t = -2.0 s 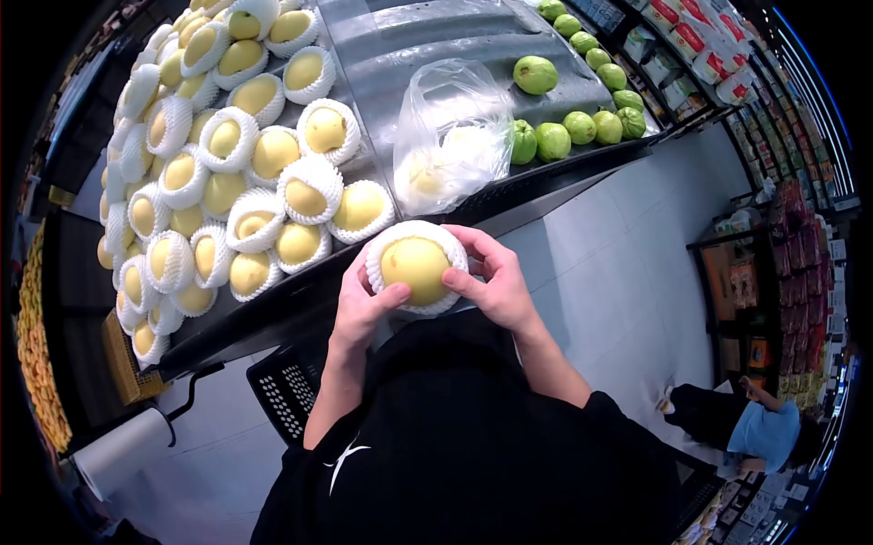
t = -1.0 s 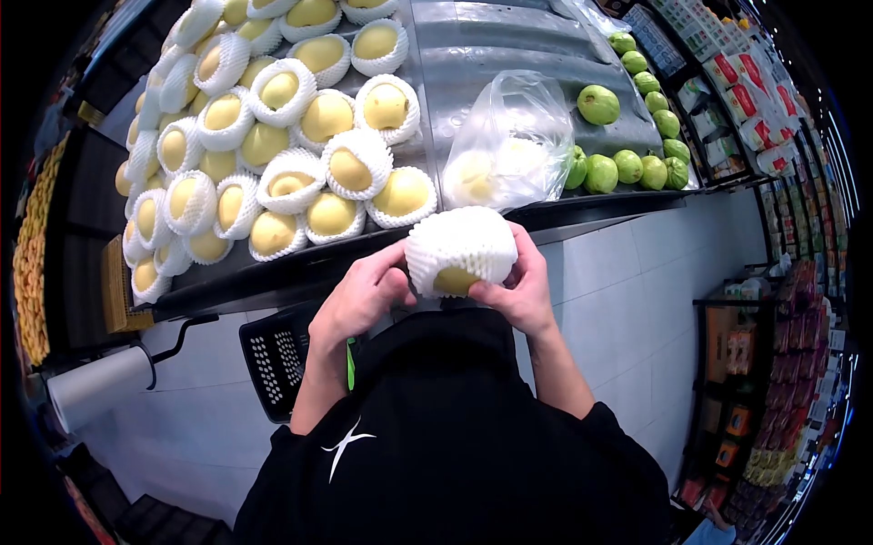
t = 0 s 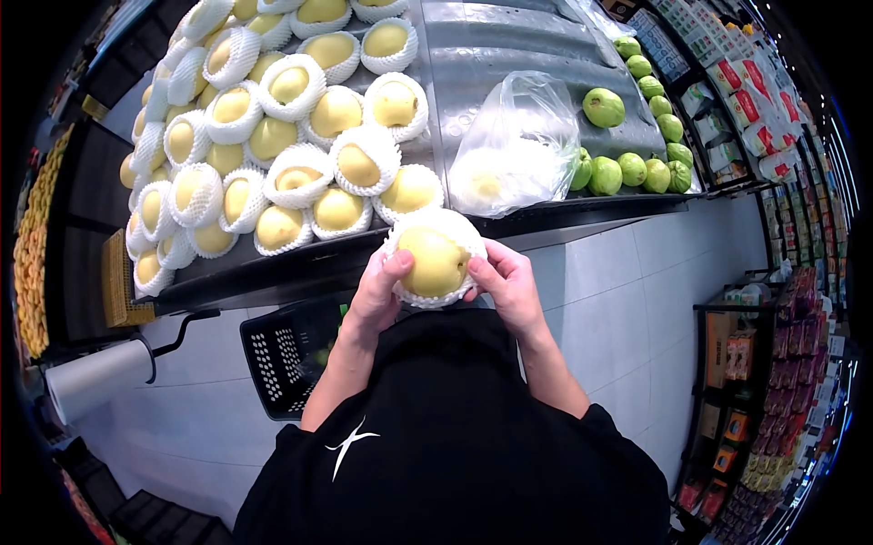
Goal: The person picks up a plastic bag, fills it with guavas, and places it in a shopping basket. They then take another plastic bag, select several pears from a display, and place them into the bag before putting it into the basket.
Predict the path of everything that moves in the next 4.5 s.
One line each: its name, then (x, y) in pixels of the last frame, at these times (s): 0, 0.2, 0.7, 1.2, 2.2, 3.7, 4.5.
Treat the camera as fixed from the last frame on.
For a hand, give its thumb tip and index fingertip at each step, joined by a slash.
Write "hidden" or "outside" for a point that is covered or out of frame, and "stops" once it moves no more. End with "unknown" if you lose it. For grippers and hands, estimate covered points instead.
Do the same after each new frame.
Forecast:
yellow pear in white foam net: (434, 259) (437, 258) (542, 249) (549, 133) (491, 132) hidden hidden
yellow pear in white foam net: (229, 56) (229, 56) (229, 56) (229, 56) (229, 56) (397, 218) (418, 255)
left hand: (406, 254)/(434, 234) (424, 266)/(427, 225) (530, 296)/(550, 229) (534, 123)/(519, 113) (494, 110)/(515, 54) (395, 255)/(349, 182) (393, 262)/(399, 214)
right hand: (468, 257)/(455, 243) (470, 260)/(464, 234) (553, 274)/(551, 218) (574, 157)/(563, 91) (524, 148)/(490, 102) (431, 231)/(408, 198) (450, 258)/(449, 213)

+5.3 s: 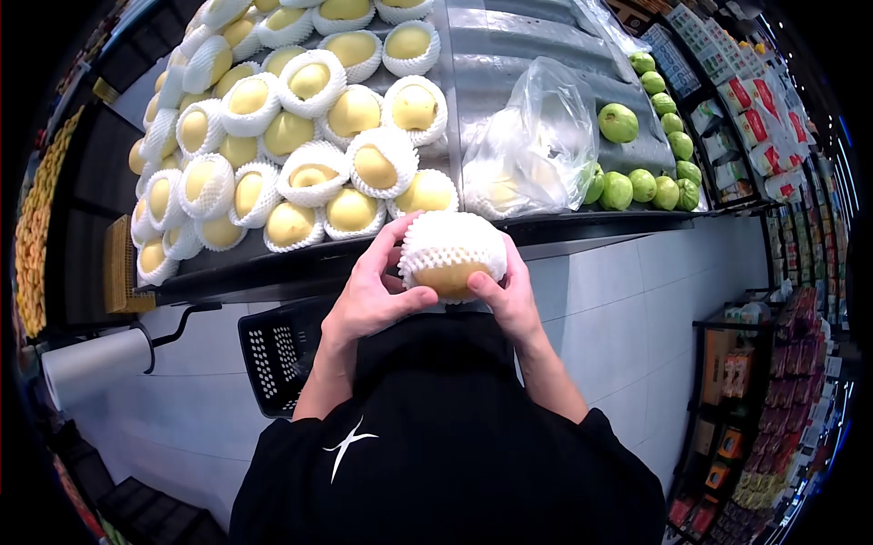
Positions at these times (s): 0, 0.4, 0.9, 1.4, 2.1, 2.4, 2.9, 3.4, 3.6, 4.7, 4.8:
yellow pear in white foam net: (452, 255) (458, 269) (437, 265) (457, 253) (651, 176) (595, 107) (550, 139) (506, 141) (501, 137) stops
left hand: (436, 288)/(425, 220) (416, 246)/(422, 239) (406, 258)/(427, 228) (463, 297)/(420, 218) (563, 152)/(557, 117) (528, 144)/(538, 94) (545, 147)/(560, 88) (535, 105)/(545, 48) (526, 103)/(545, 62) (311, 112)/(311, 64) (313, 112)/(314, 63)
right hand: (465, 279)/(473, 227) (480, 283)/(467, 239) (478, 269)/(470, 241) (501, 274)/(497, 225) (642, 209)/(657, 159) (572, 141)/(600, 82) (561, 160)/(533, 126) (515, 168)/(504, 122) (512, 155)/(507, 115) (722, 144)/(641, 160) (809, 123)/(678, 116)

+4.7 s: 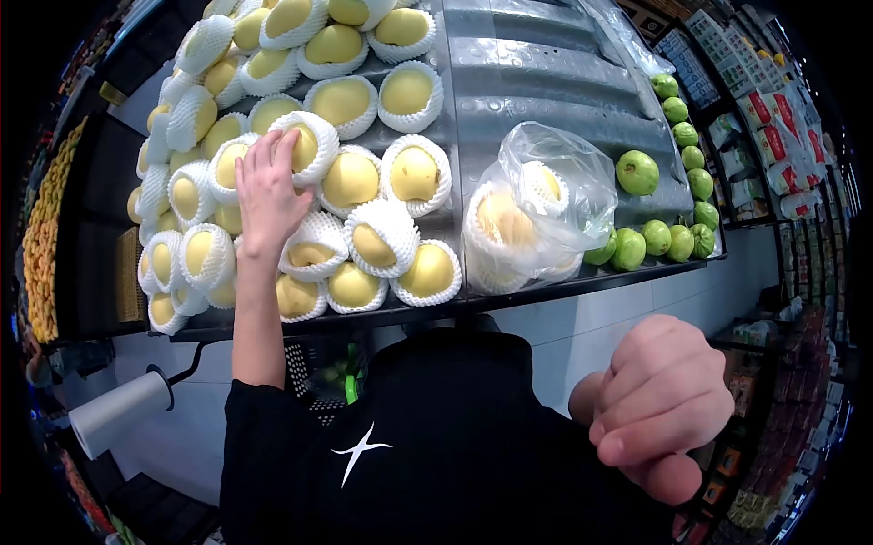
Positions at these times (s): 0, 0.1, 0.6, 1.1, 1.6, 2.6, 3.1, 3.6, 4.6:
yellow pear in white foam net: (303, 147) (303, 146) (295, 138) (491, 291) (561, 309) (579, 319) (568, 317) (561, 321) (569, 322)
left hand: (303, 184)/(296, 132) (305, 183)/(299, 130) (313, 171)/(287, 119) (432, 303)/(470, 249) (553, 328)/(528, 289) (592, 346)/(563, 290) (582, 336)/(549, 279) (575, 340)/(544, 284) (526, 307)/(533, 320)
right hand: (663, 509)/(606, 449) outside/(605, 532) outside/(694, 529) (589, 349)/(575, 265) (591, 337)/(563, 273) (595, 347)/(580, 287) (592, 339)/(580, 286) (594, 325)/(576, 292) (581, 364)/(586, 293)

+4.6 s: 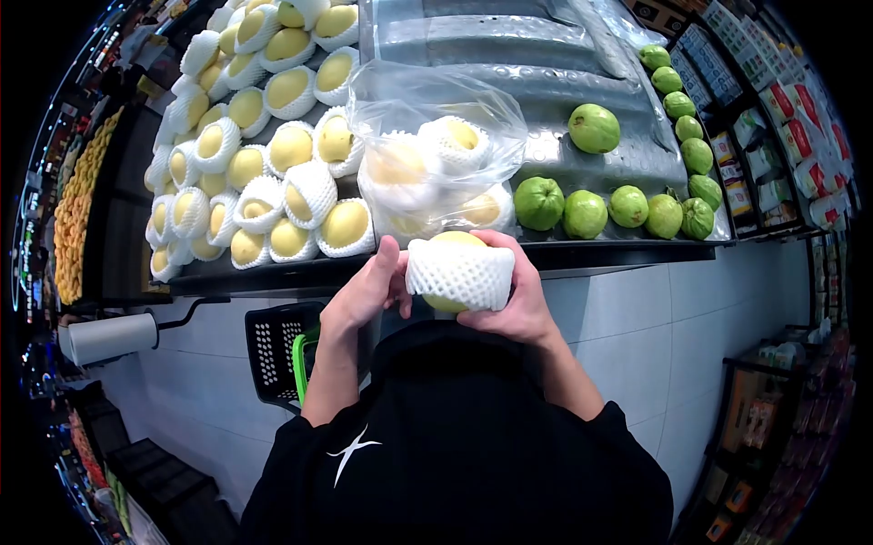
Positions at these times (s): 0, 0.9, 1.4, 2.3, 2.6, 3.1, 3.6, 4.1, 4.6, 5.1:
yellow pear in white foam net: (460, 272) (471, 252) (563, 149) (457, 108) (426, 118) (443, 139) (467, 171) (493, 170) (493, 170) hidden
clear plastic bag of pears: (436, 153) (436, 153) (436, 153) (427, 151) (429, 155) (440, 143) (462, 154) (462, 154) (458, 150) (448, 152)
left hand: (385, 240)/(432, 273) (480, 293)/(447, 226) (478, 232)/(480, 196) (473, 215)/(482, 202) (494, 207)/(507, 190) (444, 190)/(451, 178) (437, 189)/(399, 92) (437, 182)/(401, 71) (366, 121)/(353, 121) (357, 107)/(361, 107)
right hand: (458, 318)/(470, 235) (476, 296)/(490, 223) (573, 194)/(581, 118) (478, 146)/(480, 82) (441, 147)/(454, 88) (461, 194)/(447, 131) (482, 206)/(459, 157) (551, 121)/(574, 104) (564, 98)/(549, 95) (549, 100)/(548, 100)

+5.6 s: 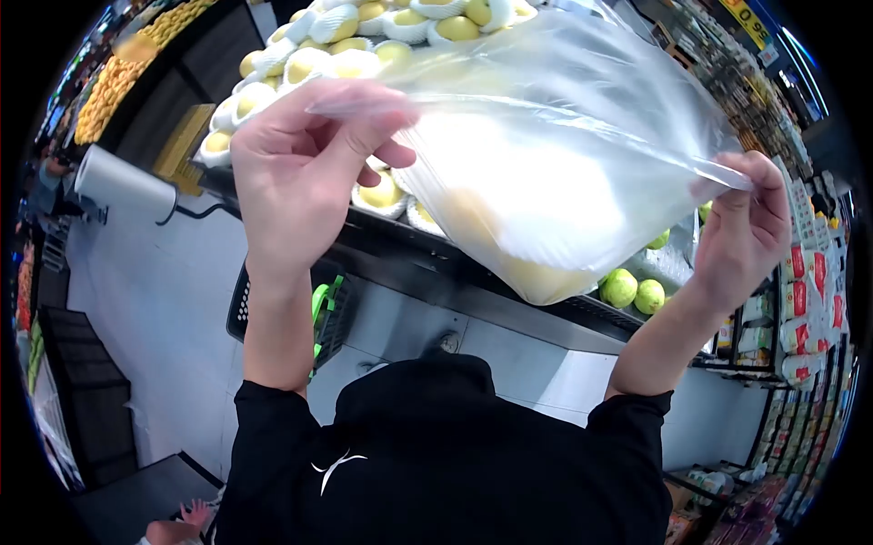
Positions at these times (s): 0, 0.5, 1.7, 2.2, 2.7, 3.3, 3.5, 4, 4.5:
clear plastic bag of pears: (535, 177) (179, 351) (260, 294) (280, 295) (242, 280) (242, 280) (242, 280) (242, 280) (230, 269)
black shopping basket with green handle: (300, 313) (300, 313) (300, 313) (300, 313) (300, 313) (243, 293) (241, 291) (233, 290) (224, 280)
left hand: (393, 109)/(404, 101) (176, 284)/(181, 277) (283, 342)/(288, 353) (288, 345)/(289, 353) (280, 345)/(282, 354) (231, 319)/(239, 332) (223, 319)/(229, 332) (211, 317)/(216, 328) (199, 305)/(203, 314)
right hand: (737, 167)/(735, 155) (210, 291)/(227, 253) (305, 293)/(304, 292) (325, 293)/(327, 292) (306, 299)/(306, 295) (246, 302)/(261, 297) (236, 299)/(249, 298) (221, 293)/(233, 293) (206, 281)/(217, 281)

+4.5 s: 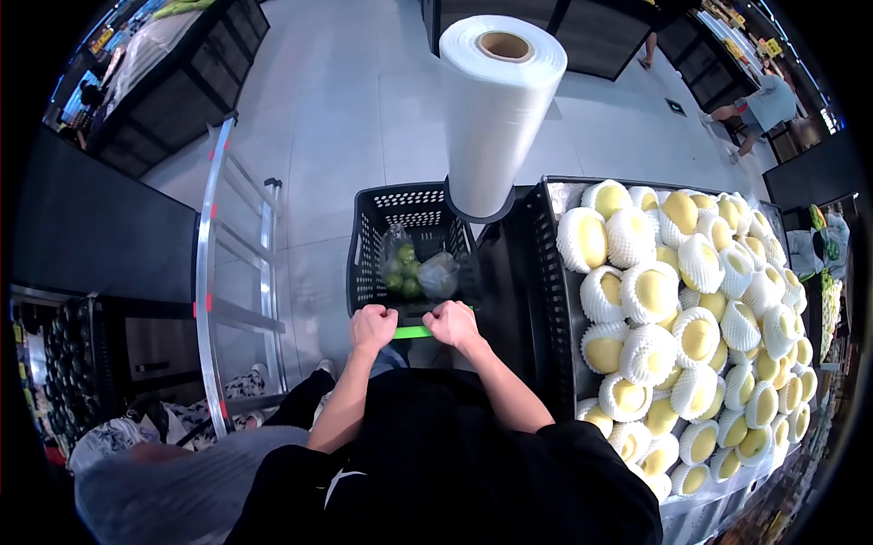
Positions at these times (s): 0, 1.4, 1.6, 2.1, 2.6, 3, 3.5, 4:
clear plastic bag of pears: (438, 275) (420, 172) (433, 166) (464, 156) (498, 132) (525, 132) (572, 147) (612, 160)
black shopping basket with green handle: (413, 253) (417, 132) (435, 129) (478, 126) (518, 106) (544, 107) (590, 126) (629, 142)
left hand: (390, 310)/(385, 319) (374, 141)/(366, 147) (383, 122)/(373, 125) (429, 93)/(416, 93) (476, 88)/(470, 90) (514, 89)/(506, 93) (563, 99)/(556, 98) (611, 112)/(603, 110)
right hand: (428, 316)/(435, 321) (396, 161)/(397, 175) (396, 141)/(394, 155) (427, 113)/(421, 124) (490, 106)/(482, 117) (521, 106)/(515, 114) (574, 110)/(567, 118) (624, 123)/(616, 130)

